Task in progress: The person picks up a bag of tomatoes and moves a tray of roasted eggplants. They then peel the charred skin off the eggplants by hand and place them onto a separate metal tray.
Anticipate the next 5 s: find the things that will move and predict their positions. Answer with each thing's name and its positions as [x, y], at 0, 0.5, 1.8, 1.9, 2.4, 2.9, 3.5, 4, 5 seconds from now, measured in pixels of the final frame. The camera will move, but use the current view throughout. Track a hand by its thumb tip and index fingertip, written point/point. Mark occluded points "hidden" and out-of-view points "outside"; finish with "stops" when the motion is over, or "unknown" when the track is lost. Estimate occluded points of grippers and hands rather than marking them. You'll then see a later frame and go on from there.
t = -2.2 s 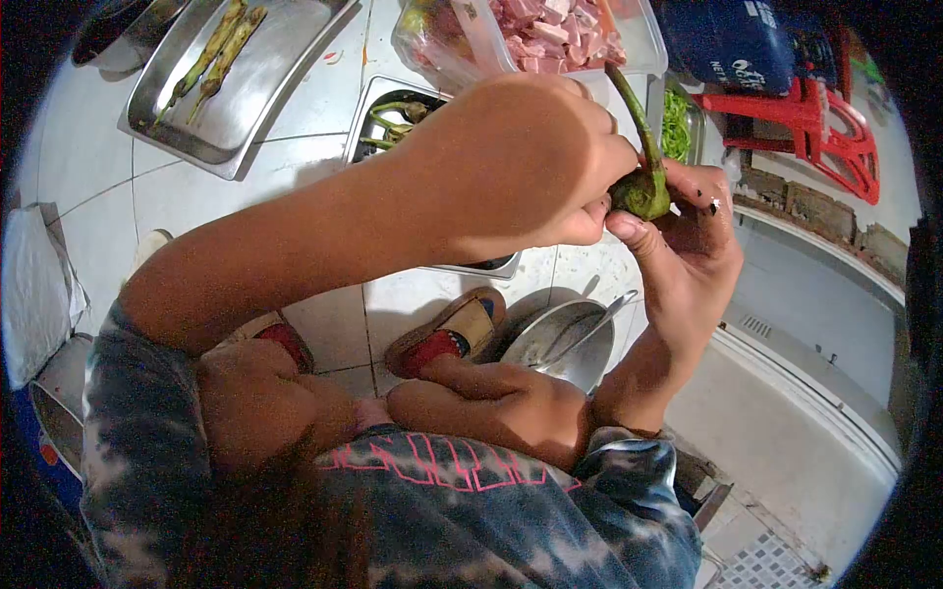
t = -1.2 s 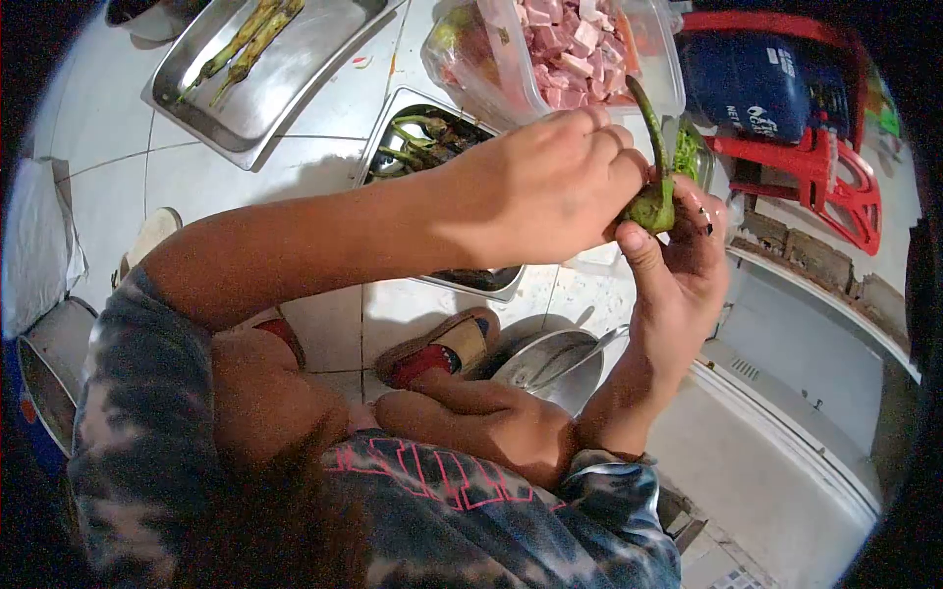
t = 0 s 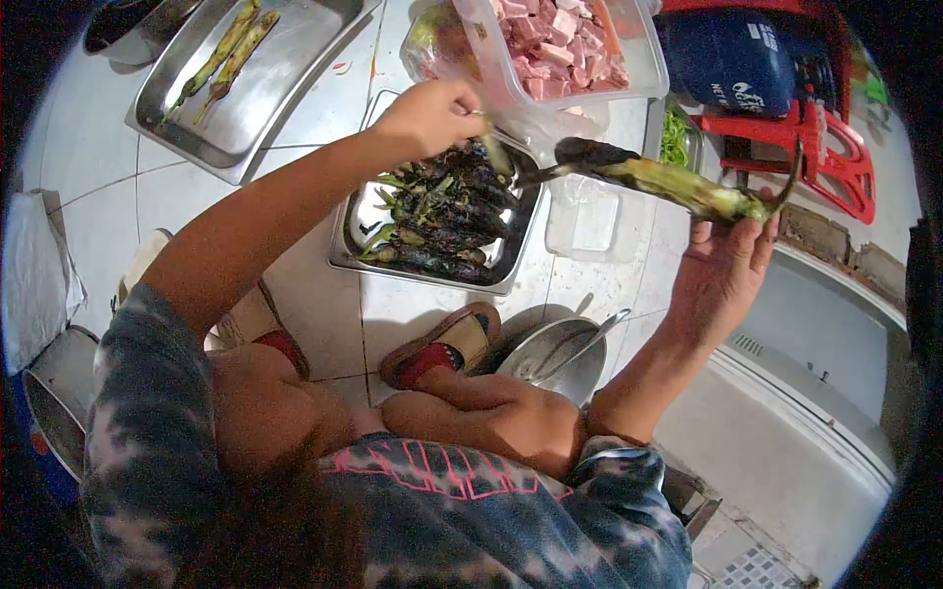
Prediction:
roasted eggplant: [666, 181] [666, 217] [655, 200] [653, 196] [652, 205] [654, 206] [644, 179] [661, 188] [679, 195]
left hand: [481, 126]/[474, 121] [498, 189]/[495, 175] [613, 152]/[615, 184] [602, 140]/[611, 174] [555, 156]/[555, 170] [516, 193]/[525, 170] [585, 186]/[591, 153] [589, 183]/[604, 158] [513, 191]/[530, 176]
right hand: [755, 230]/[768, 197] [753, 263]/[779, 228] [773, 251]/[781, 218] [773, 255]/[780, 217] [780, 257]/[780, 212] [739, 209]/[746, 214] [709, 203]/[726, 178] [714, 213]/[743, 188] [759, 223]/[773, 214]

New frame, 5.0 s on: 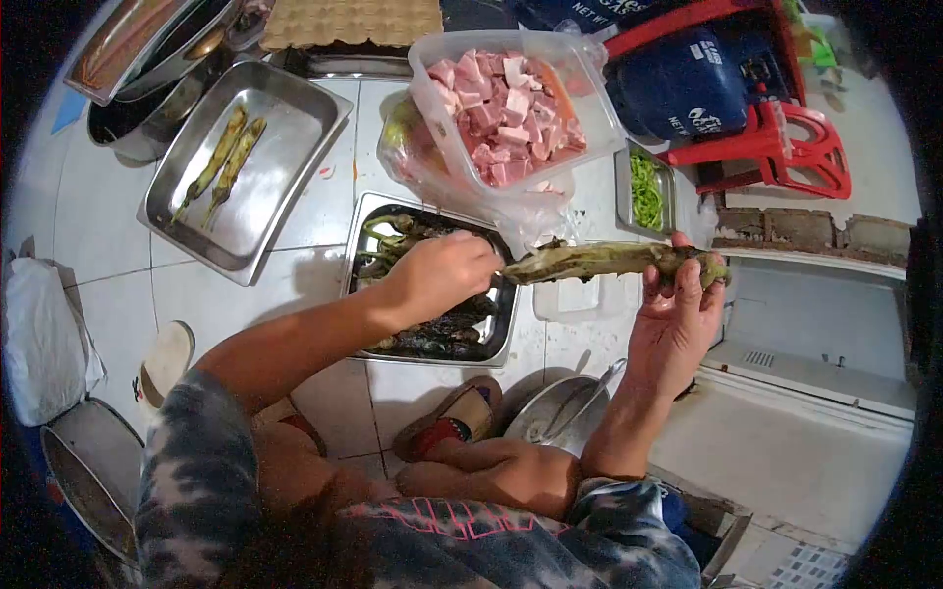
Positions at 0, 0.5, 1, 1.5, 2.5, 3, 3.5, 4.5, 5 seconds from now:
roasted eggplant: [616, 259] [622, 269] [612, 277] [623, 279] [625, 284] [617, 273] [624, 273] [644, 278] [611, 259]
left hand: [481, 279]/[494, 265] [453, 278]/[467, 270] [540, 298]/[543, 250] [533, 300]/[540, 266] [530, 283]/[523, 272] [527, 256]/[519, 253] [526, 247]/[521, 224] [465, 212]/[454, 185] [471, 222]/[465, 197]
right hand: [691, 265]/[710, 249] [715, 286]/[720, 260] [699, 292]/[715, 265] [736, 309]/[733, 269] [734, 303]/[740, 279] [731, 300]/[737, 276] [742, 303]/[742, 279] [755, 314]/[746, 286] [680, 267]/[693, 255]

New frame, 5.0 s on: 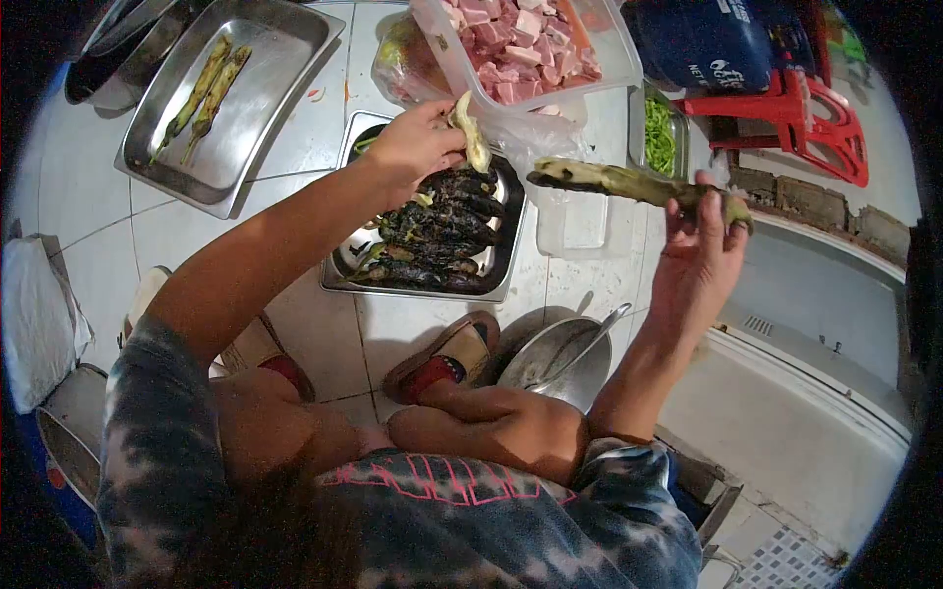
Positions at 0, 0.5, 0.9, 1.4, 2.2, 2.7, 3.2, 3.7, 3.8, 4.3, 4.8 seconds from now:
roasted eggplant: [637, 184] [623, 197] [635, 207] [633, 196] [636, 198] [647, 214] [679, 219] [627, 236] [632, 242] [641, 221] [645, 257]
left hand: [473, 133]/[467, 109] [437, 182]/[444, 177] [431, 190]/[450, 169] [472, 194]/[486, 169] [540, 203]/[547, 184] [527, 168]/[530, 164] [469, 175]/[468, 160] [545, 228]/[563, 186] [567, 251]/[589, 207] [566, 235]/[569, 213] [533, 209]/[531, 193]
right hand: [717, 202]/[729, 193] [691, 207]/[711, 189] [675, 214]/[709, 201] [680, 249]/[722, 220] [743, 249]/[765, 199] [765, 280]/[784, 223] [758, 292]/[800, 240] [706, 281]/[740, 211] [708, 294]/[744, 221] [715, 243]/[749, 178] [767, 322]/[804, 249]

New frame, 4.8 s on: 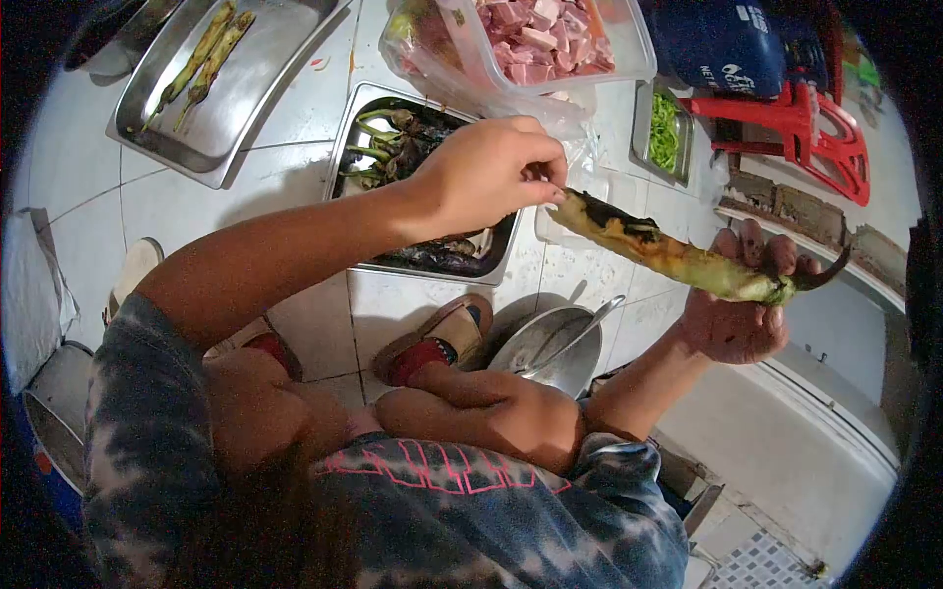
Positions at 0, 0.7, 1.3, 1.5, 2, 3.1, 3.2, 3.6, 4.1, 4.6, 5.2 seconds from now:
roasted eggplant: [663, 253] [670, 283] [656, 248] [659, 245] [654, 238] [667, 272] [659, 267] [657, 265] [671, 293] [659, 291] [667, 275]
left hand: [548, 194]/[547, 177] [582, 291]/[616, 242] [603, 225]/[605, 210] [604, 216]/[608, 205] [575, 156]/[586, 162] [593, 256]/[611, 236] [593, 254]/[610, 231] [582, 228]/[591, 218] [524, 188]/[547, 179] [538, 249]/[551, 231] [541, 206]/[552, 204]
right hand: [777, 329]/[817, 263] [778, 315]/[811, 264] [783, 276]/[800, 223] [784, 283]/[804, 230] [790, 286]/[811, 242] [766, 305]/[794, 234] [763, 303]/[790, 221] [767, 310]/[800, 230] [800, 350]/[833, 306] [793, 331]/[823, 272] [801, 320]/[809, 265]

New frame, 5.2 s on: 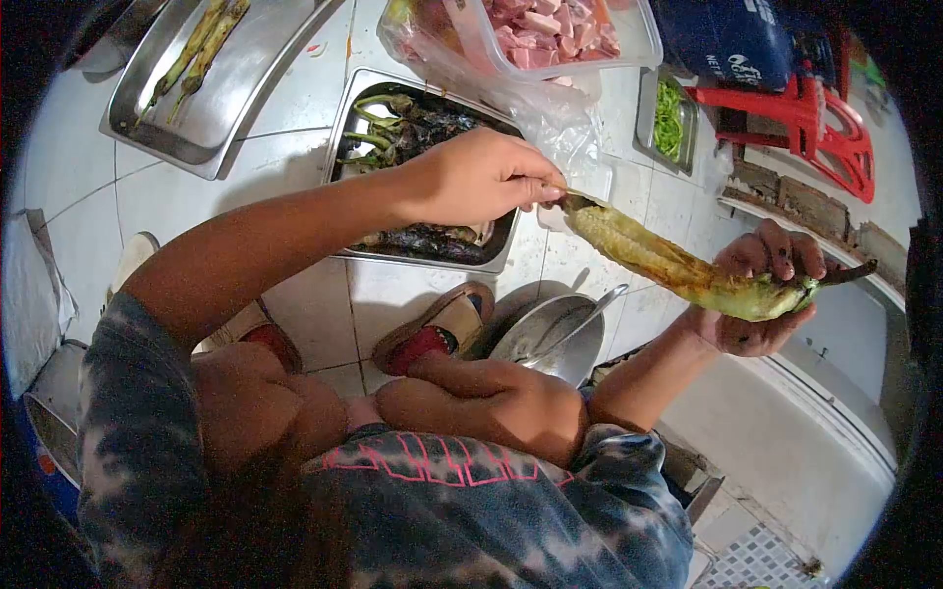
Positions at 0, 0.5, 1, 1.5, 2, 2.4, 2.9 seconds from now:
roasted eggplant: [675, 268] [667, 263] [657, 237] [660, 209] outside [244, 16] [232, 44]
left hand: [545, 194]/[557, 192] [560, 214]/[568, 210] [553, 194]/[551, 188] [438, 161]/[443, 161] [410, 211]/[430, 203] [436, 190]/[454, 171] [385, 198]/[381, 197]
right hand: [811, 321]/[820, 264] [806, 307]/[814, 235] [801, 291]/[808, 231] [772, 246]/[787, 189] outside [192, 27]/[193, 17] [434, 167]/[435, 160]

